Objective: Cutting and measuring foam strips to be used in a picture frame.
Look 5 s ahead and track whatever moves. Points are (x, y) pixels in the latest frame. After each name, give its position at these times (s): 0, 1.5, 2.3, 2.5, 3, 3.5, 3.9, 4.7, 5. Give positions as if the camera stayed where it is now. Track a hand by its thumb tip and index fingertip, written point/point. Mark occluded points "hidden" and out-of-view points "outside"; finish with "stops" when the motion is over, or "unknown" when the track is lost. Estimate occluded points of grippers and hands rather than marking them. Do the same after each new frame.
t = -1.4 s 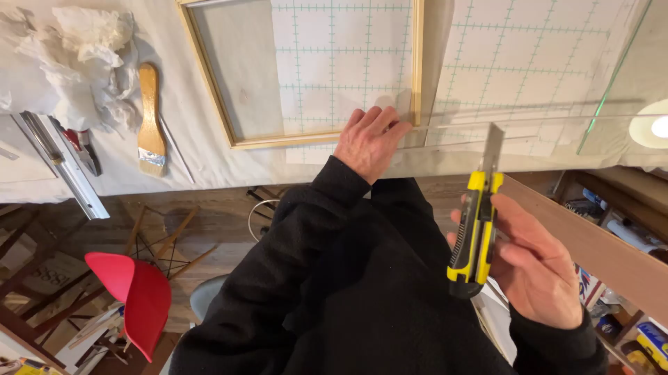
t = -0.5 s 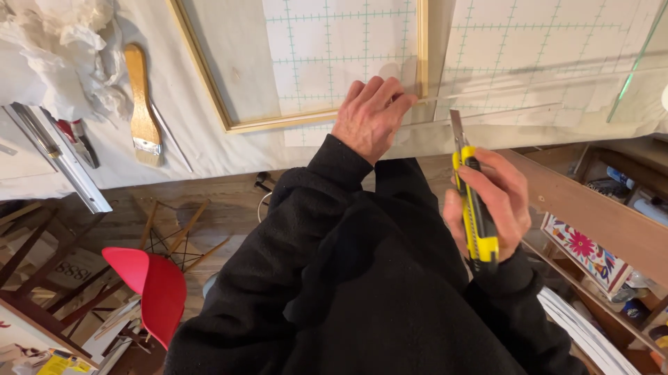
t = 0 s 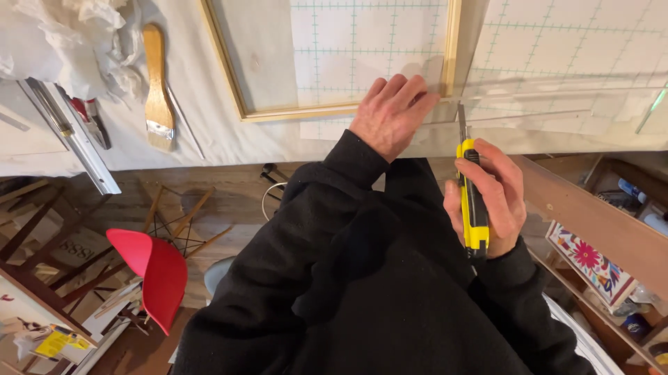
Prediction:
yellow and black utility knife: (471, 193) (459, 177) (458, 175) (458, 175) (458, 175) (459, 177) (514, 245) (403, 206) (396, 201)
thin white foam strip: (339, 106) (347, 105) (341, 107) (341, 107) (341, 108) (339, 110) (336, 139) (296, 164) (298, 167)
left hand: (419, 109)/(432, 97) (423, 113)/(443, 97) (422, 116)/(438, 100) (423, 117)/(438, 102) (422, 117)/(437, 103) (419, 122)/(434, 102) (417, 153)/(435, 130) (357, 168)/(367, 154) (359, 171)/(371, 156)
right hand: (450, 177)/(463, 160) (441, 164)/(450, 141) (439, 160)/(450, 139) (438, 160)/(449, 138) (439, 160)/(450, 137) (436, 168)/(454, 148) (542, 242)/(535, 198) (396, 217)/(408, 194) (392, 213)/(400, 189)

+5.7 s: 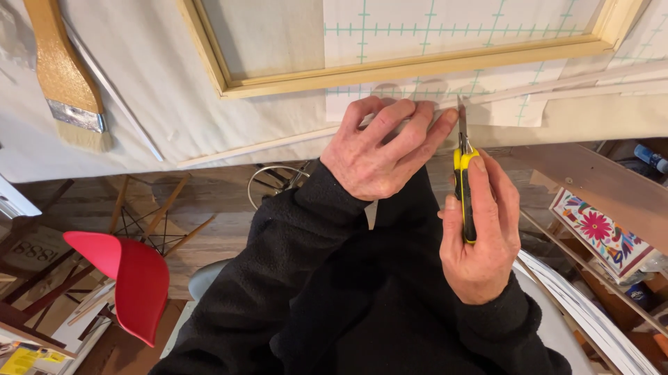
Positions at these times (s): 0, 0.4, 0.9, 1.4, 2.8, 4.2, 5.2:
yellow and black utility knife: (466, 179) (466, 178) (465, 177) (469, 178) (462, 173) (468, 162) (481, 164)
left hand: (415, 141)/(450, 108) (417, 143)/(452, 109) (416, 139)/(447, 106) (417, 138)/(440, 111) (417, 136)/(441, 111) (430, 139)/(461, 110) (436, 130)/(476, 110)
right hand: (455, 196)/(477, 159) (455, 195)/(476, 158) (457, 197)/(478, 159) (456, 193)/(482, 161) (453, 190)/(476, 156) (453, 200)/(490, 156) (463, 191)/(500, 158)

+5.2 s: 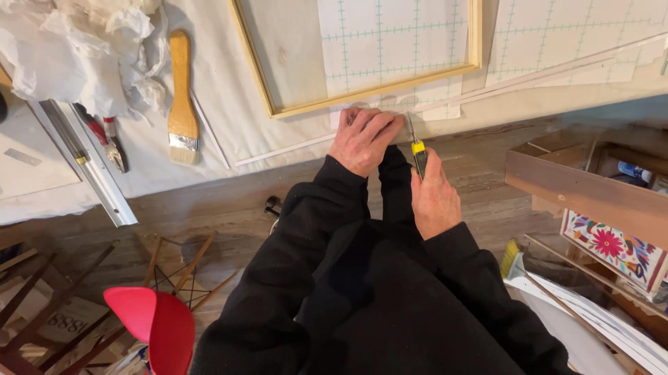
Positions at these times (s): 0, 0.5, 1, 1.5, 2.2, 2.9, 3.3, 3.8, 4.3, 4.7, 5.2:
yellow and black utility knife: (419, 153) (420, 152) (420, 153) (422, 159) (512, 174) outside outside outside outside outside outside
thin white foam strip: (318, 141) (320, 139) (320, 140) (318, 141) (304, 166) (262, 334) outside outside outside outside outside
left hand: (384, 133)/(400, 116) (387, 133)/(402, 115) (387, 133)/(401, 114) (385, 131)/(399, 114) (376, 150)/(380, 139) (273, 349)/(262, 327) outside outside outside outside/(186, 366) outside/(187, 368)
right hand: (412, 173)/(429, 148) (414, 170)/(430, 147) (414, 169)/(430, 148) (414, 173)/(431, 150) (492, 180)/(500, 153) (297, 369)/(247, 367) outside outside outside outside outside

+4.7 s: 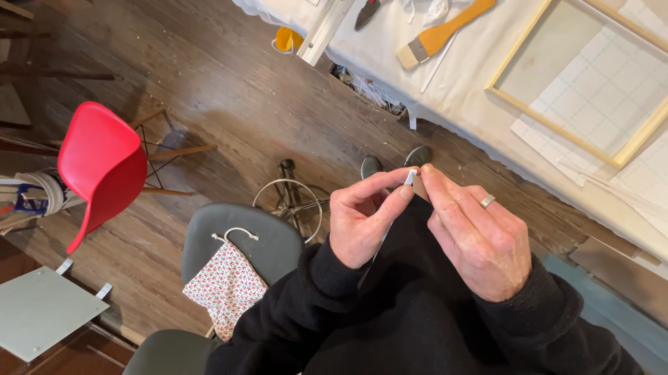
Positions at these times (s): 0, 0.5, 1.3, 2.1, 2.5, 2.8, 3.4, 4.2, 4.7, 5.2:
thin white foam strip: (384, 235) (385, 232) (384, 239) (416, 179) (388, 239) (415, 179) stops

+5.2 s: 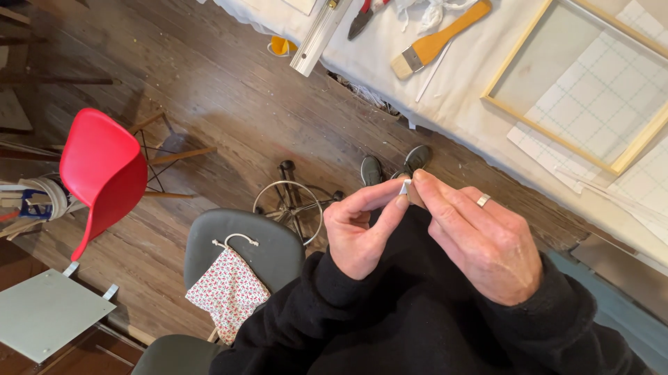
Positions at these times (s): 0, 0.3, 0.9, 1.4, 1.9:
yellow and black utility knife: hidden (461, 226) (479, 209) (467, 226) (447, 240)
thin white foam strip: (405, 187) (405, 189) (382, 220) (381, 194) (379, 183)
left hand: (402, 202)/(401, 179) (402, 202)/(407, 180) (416, 217)/(423, 205) (403, 224)/(403, 212) (391, 226)/(386, 216)
right hand: (438, 213)/(423, 171) (445, 209)/(441, 169) (430, 208)/(433, 198) (417, 218)/(424, 206) (405, 223)/(407, 214)

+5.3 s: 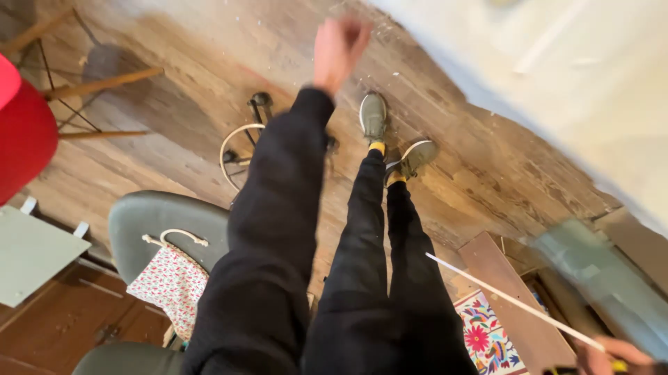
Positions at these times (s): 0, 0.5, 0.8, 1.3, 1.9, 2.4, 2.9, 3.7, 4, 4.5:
left hand: (368, 35)/(361, 38) (488, 364)/(498, 358) unknown

